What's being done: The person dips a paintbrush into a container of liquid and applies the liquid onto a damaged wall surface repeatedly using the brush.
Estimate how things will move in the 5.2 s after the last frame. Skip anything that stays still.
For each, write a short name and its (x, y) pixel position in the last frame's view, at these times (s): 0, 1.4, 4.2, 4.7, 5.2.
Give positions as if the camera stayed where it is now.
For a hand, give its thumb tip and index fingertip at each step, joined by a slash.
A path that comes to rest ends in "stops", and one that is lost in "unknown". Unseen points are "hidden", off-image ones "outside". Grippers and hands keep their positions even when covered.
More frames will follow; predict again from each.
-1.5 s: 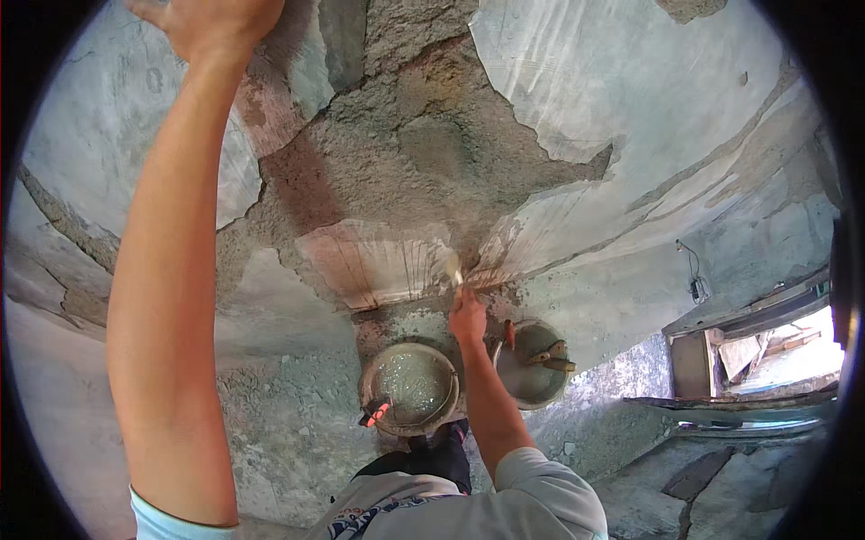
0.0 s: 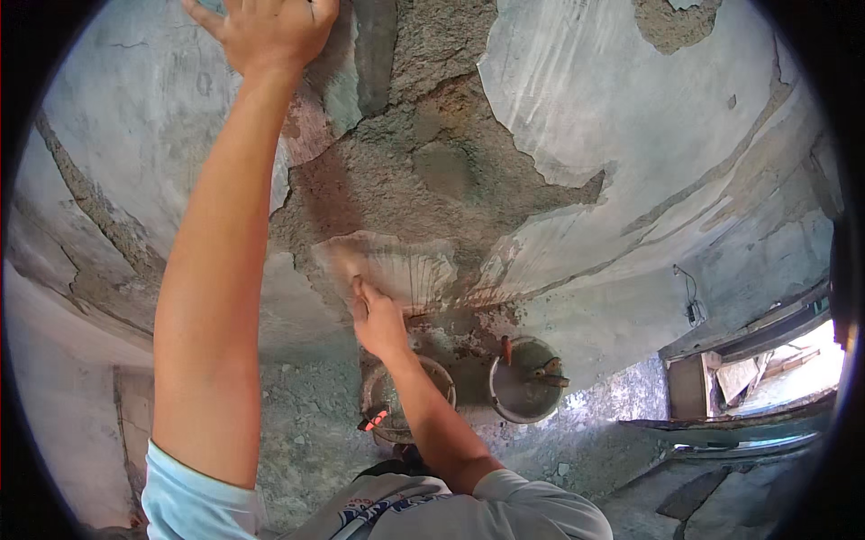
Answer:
paintbrush with pale bristles: (351, 267) (451, 271) (473, 316) (446, 320) (484, 238)
right hand: (365, 294)/(364, 275) (456, 293)/(453, 284) (469, 326)/(467, 328) (442, 323)/(441, 325) (495, 256)/(487, 265)

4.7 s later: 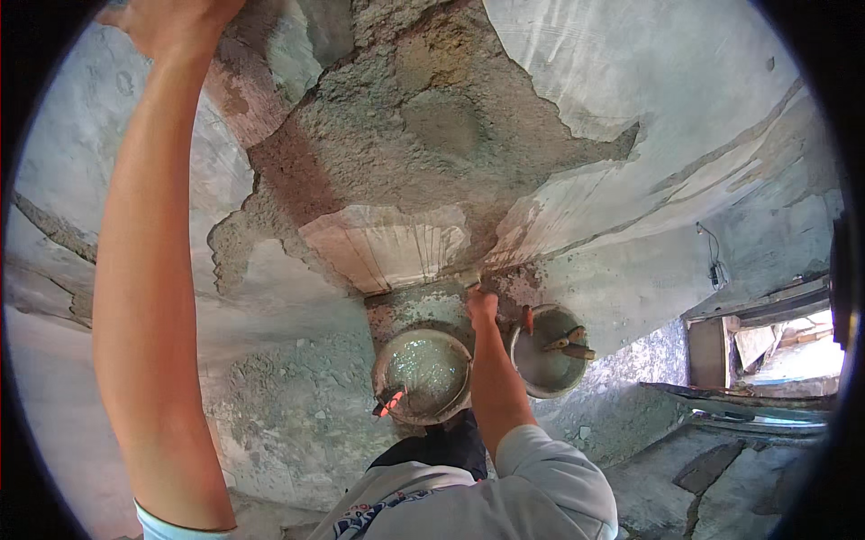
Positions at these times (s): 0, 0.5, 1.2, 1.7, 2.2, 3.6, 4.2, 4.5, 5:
paintbrush with pale bristles: (472, 282) (513, 200) (545, 320) (561, 350) (643, 163) (589, 262) (567, 349) (572, 346) hidden
right hand: (467, 286)/(466, 288) (528, 222)/(518, 232) (555, 332)/(558, 332) (563, 362)/(564, 363) (659, 201)/(661, 189) (598, 286)/(596, 277) (569, 371)/(571, 364) (577, 360)/(578, 356) unknown

